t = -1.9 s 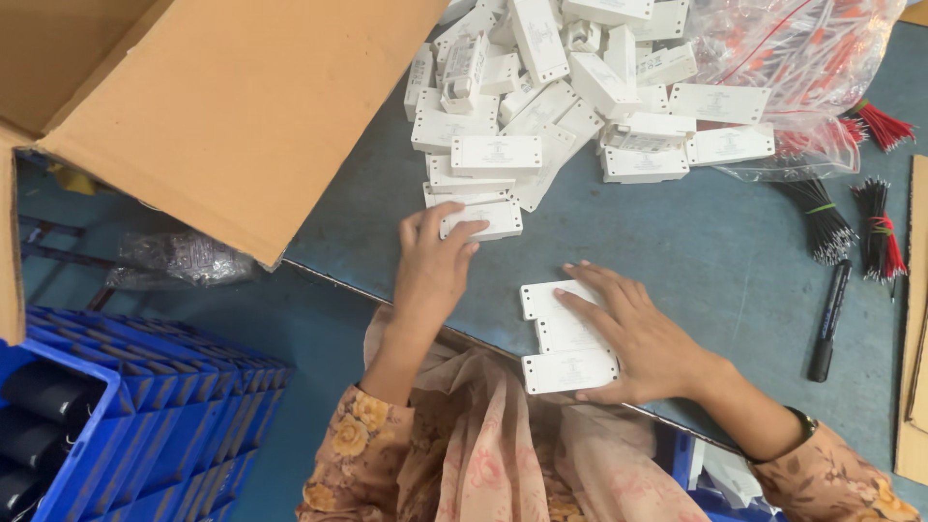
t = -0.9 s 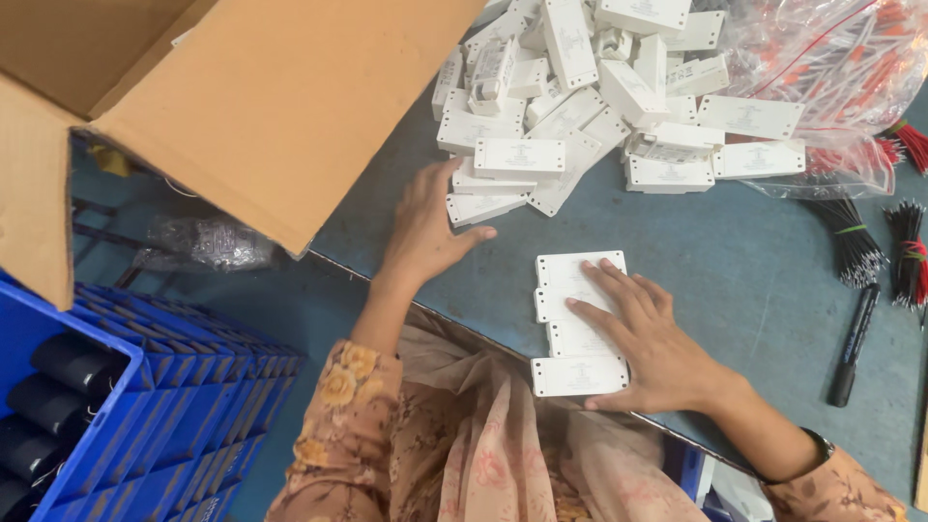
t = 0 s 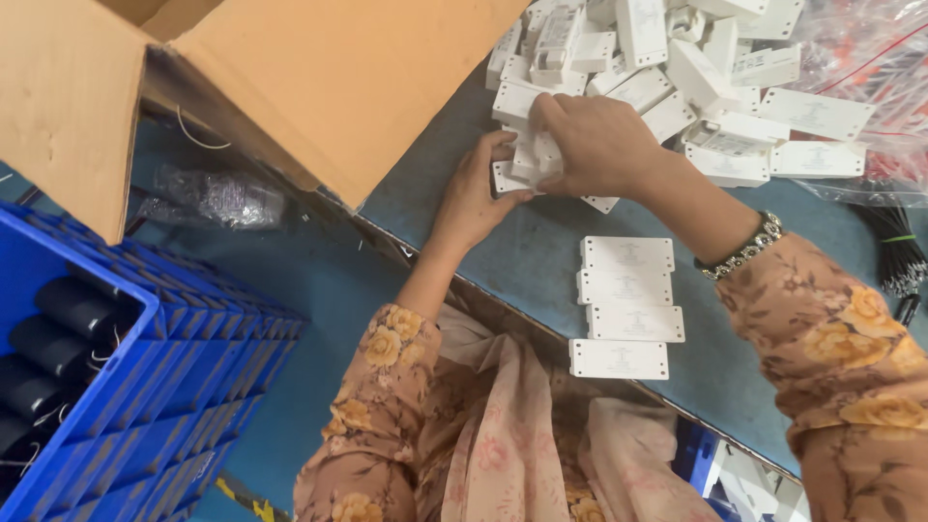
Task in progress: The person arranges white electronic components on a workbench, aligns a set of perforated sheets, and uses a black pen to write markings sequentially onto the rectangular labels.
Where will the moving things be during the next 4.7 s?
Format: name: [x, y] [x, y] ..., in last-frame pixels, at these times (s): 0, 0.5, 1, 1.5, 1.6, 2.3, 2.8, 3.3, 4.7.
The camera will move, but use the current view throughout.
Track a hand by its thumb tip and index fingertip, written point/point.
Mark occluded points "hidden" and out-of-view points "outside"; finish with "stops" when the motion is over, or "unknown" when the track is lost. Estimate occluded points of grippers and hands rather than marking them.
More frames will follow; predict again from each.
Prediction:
white rectangular component: [618, 360] [618, 360] [611, 334] [575, 292] stops
white rectangular component: [635, 323] [635, 323] [633, 303] [599, 268] stops
white rectangular component: [625, 289] [625, 289] [627, 270] [599, 235] stops
white rectangular component: [628, 254] [628, 254] [632, 234] [612, 203] stops
white rectangular component: [548, 148] [562, 136] [765, 260] [701, 258] [718, 264] [663, 335] stops
white rectangular component: [531, 162] [552, 155] [753, 275] [675, 266] [678, 267] [690, 263] [691, 286] [676, 307] [676, 307]
white rectangular component: [609, 191] [609, 191] [609, 191] [609, 191] [609, 191] [609, 191] [609, 191] [643, 174] [690, 277]
white rectangular component: [519, 177] [531, 172] [531, 172] [531, 172] [531, 172] [531, 172] [531, 172] [531, 172] [671, 239]
left hand: [555, 180]/[528, 100] [628, 408]/[675, 366] [591, 359]/[679, 309] [551, 327]/[639, 270] [572, 334]/[635, 261] [565, 269]/[558, 228] [580, 279]/[574, 249] [579, 282]/[571, 254] [665, 262]/[649, 201]
right hand: [523, 192]/[529, 118] [541, 174]/[538, 103] [723, 285]/[732, 222] [679, 286]/[705, 216] [701, 287]/[729, 233] [672, 339]/[703, 281] [704, 317]/[709, 281] [634, 188]/[627, 150] [694, 263]/[686, 223]

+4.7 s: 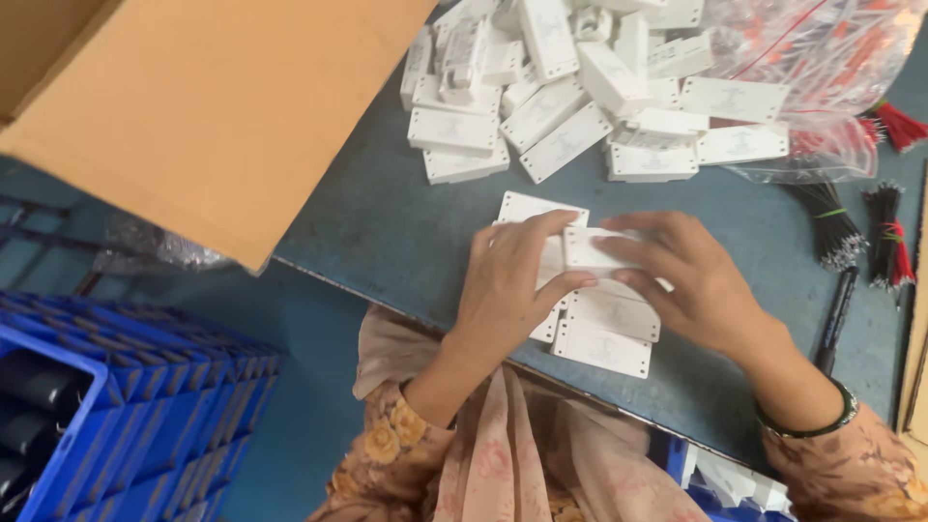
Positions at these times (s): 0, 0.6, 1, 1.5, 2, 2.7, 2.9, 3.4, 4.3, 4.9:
white rectangular component: [544, 213] [544, 213] [544, 213] [544, 213] [544, 213] [544, 213] [544, 213] [544, 213] [555, 221] [563, 228]
white rectangular component: [602, 249] [647, 256] [647, 256] [647, 256] [647, 256] [647, 256] [647, 256] [647, 256] [634, 260] [632, 259]
white rectangular component: [566, 142] [566, 142] [540, 156] [643, 195] [651, 222] [645, 237] [645, 237] [645, 237] [648, 229] [642, 228]
white rectangular component: [542, 113] [542, 113] [526, 126] [650, 156] [662, 194] [666, 188] [662, 199] [616, 177] [569, 188] [576, 192]
left hand: [588, 282]/[565, 221] [469, 264]/[450, 237] [468, 269]/[449, 240] [470, 273]/[456, 248] [478, 274]/[464, 251] [605, 408]/[620, 362] [600, 387]/[618, 352] [560, 362]/[551, 313] [523, 205]/[536, 173] [594, 211]/[588, 170]
right hand: [623, 274]/[608, 237] [569, 179]/[532, 127] [553, 169]/[517, 95] [639, 237]/[652, 130] [639, 246]/[652, 172] [631, 226]/[668, 156] [640, 225]/[658, 169] [613, 195]/[630, 151] [676, 247]/[698, 208] [622, 250]/[642, 199]

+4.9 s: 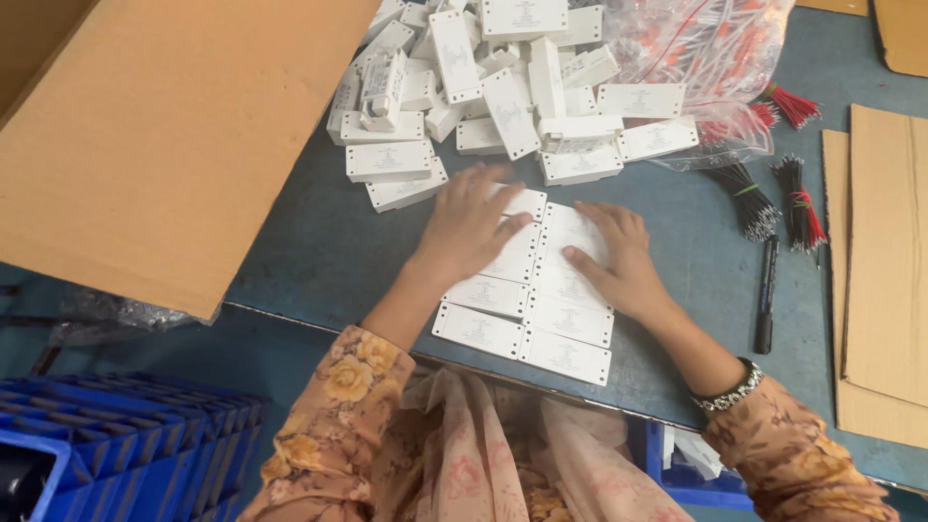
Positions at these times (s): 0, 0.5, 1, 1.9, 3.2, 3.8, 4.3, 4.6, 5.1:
black marker pen: [766, 296] [766, 296] [790, 280] [710, 273] [518, 378] [490, 433] [525, 445] [505, 426] [517, 421]
left hand: [531, 217]/[521, 180] [528, 234]/[528, 197] [607, 364]/[610, 277] [633, 316]/[617, 285] [513, 371]/[518, 352] [509, 422]/[511, 402] [522, 452]/[517, 430] [505, 435]/[511, 415] [515, 433]/[515, 414]
right hand: [564, 249]/[574, 200] [571, 255]/[583, 205] [747, 305]/[778, 319] [656, 273]/[638, 275] [613, 362]/[583, 335] [554, 392]/[553, 378] [568, 412]/[571, 420] [550, 414]/[546, 394] [549, 404]/[548, 403]

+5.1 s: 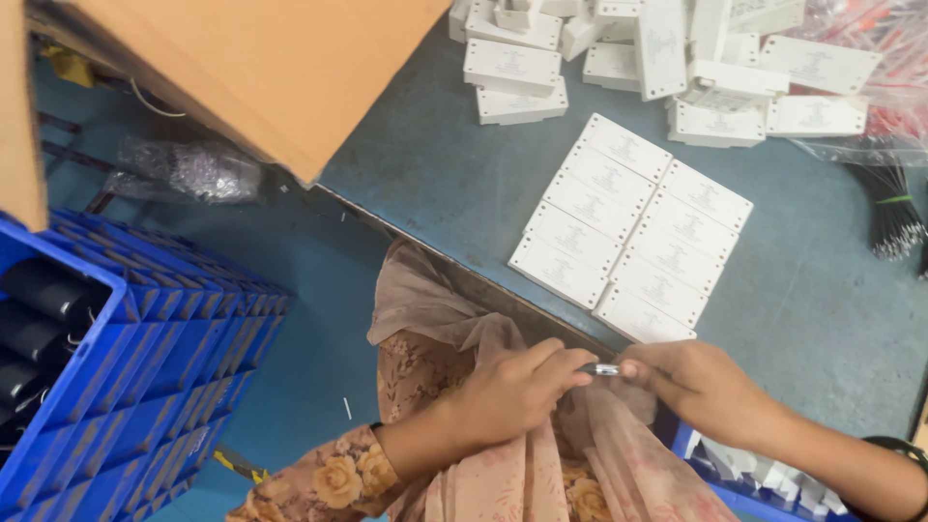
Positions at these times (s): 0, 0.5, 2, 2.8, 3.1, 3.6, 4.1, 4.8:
black marker pen: [610, 370] [630, 313] [646, 277] [664, 293] [665, 281] [665, 286] stops
left hand: [587, 382]/[590, 364] [590, 329]/[595, 297] [535, 286]/[523, 257] [528, 285]/[522, 257] [531, 279]/[520, 257] stops
right hand: [619, 364]/[612, 364] [684, 330]/[676, 300] [555, 270]/[559, 262] [553, 279]/[562, 274] [553, 273]/[564, 269] [556, 277]/[564, 271] stops

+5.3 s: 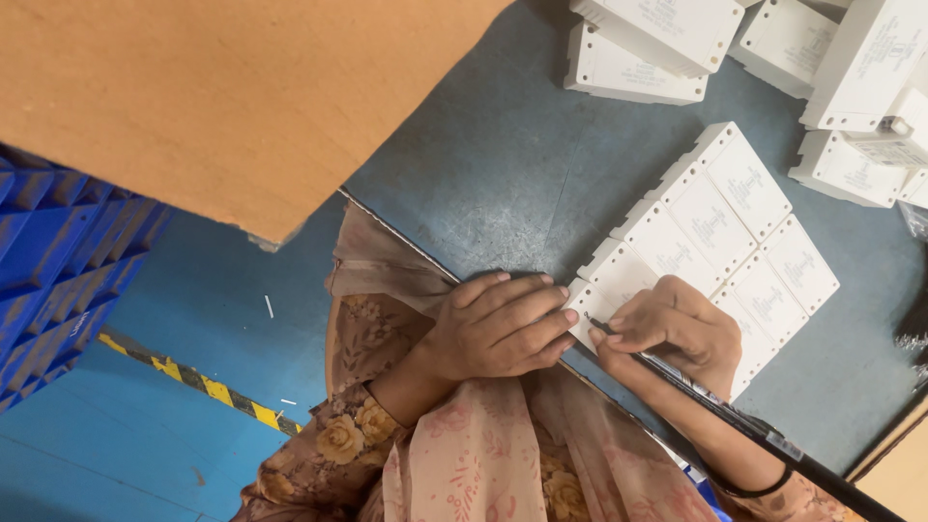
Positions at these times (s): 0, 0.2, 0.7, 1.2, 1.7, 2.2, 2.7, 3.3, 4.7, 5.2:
black marker pen: [751, 426] [757, 423] [730, 365] [720, 346] [723, 347] [729, 353] [804, 391] [757, 420] [751, 420] [747, 411]
left hand: [572, 338]/[568, 313] [570, 337]/[566, 313] [467, 304]/[443, 273] [373, 131]/[346, 85] [369, 118]/[339, 82] [402, 210]/[394, 159] [531, 348]/[529, 337] [571, 349]/[571, 300] [575, 341]/[567, 306] [575, 342]/[567, 305]
right hand: [600, 341]/[621, 351] [605, 340]/[627, 351] [630, 313]/[649, 329] [636, 307]/[659, 321] [638, 308]/[658, 320] [637, 312]/[655, 326] [647, 304]/[672, 312] [599, 332]/[625, 342] [599, 334]/[622, 343] [607, 332]/[622, 338]

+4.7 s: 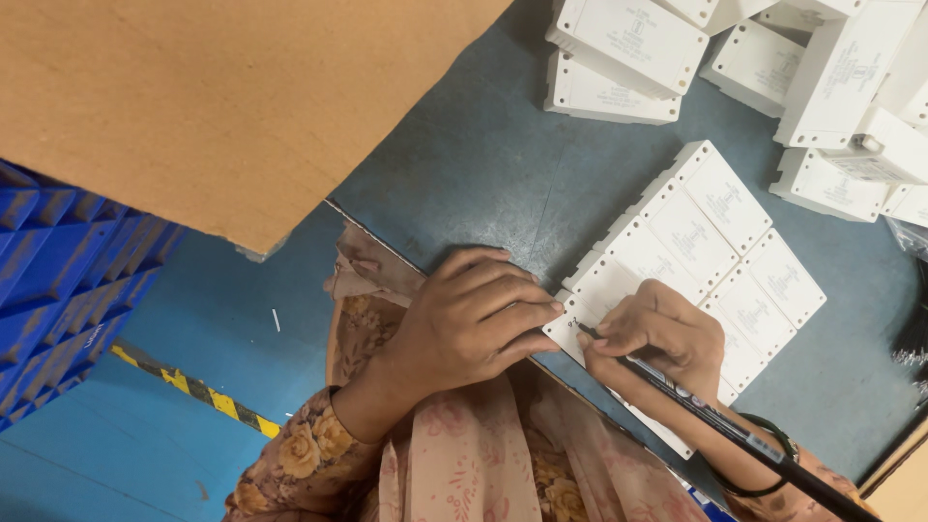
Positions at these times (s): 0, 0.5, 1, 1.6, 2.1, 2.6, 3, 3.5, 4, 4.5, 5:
black marker pen: [732, 431] [728, 422] [751, 415] [753, 399] [749, 393] [757, 391] [758, 390] [756, 391] [754, 388] [815, 351] [790, 360]
left hand: [558, 351]/[550, 316] [558, 351]/[551, 315] [567, 368]/[559, 306] [586, 373]/[577, 276] [584, 372]/[578, 276] [584, 373]/[577, 277] [584, 372]/[575, 279] [583, 373]/[576, 278] [582, 372]/[575, 278] [612, 378]/[606, 257] [617, 360]/[606, 246]
right hand: [585, 346]/[607, 354] [593, 343]/[607, 349] [604, 336]/[627, 344] [604, 319]/[625, 321] [605, 316]/[625, 319] [610, 320]/[632, 323] [612, 319]/[632, 319] [610, 317]/[632, 321] [615, 313]/[634, 318] [661, 281]/[679, 279] [640, 293]/[661, 290]

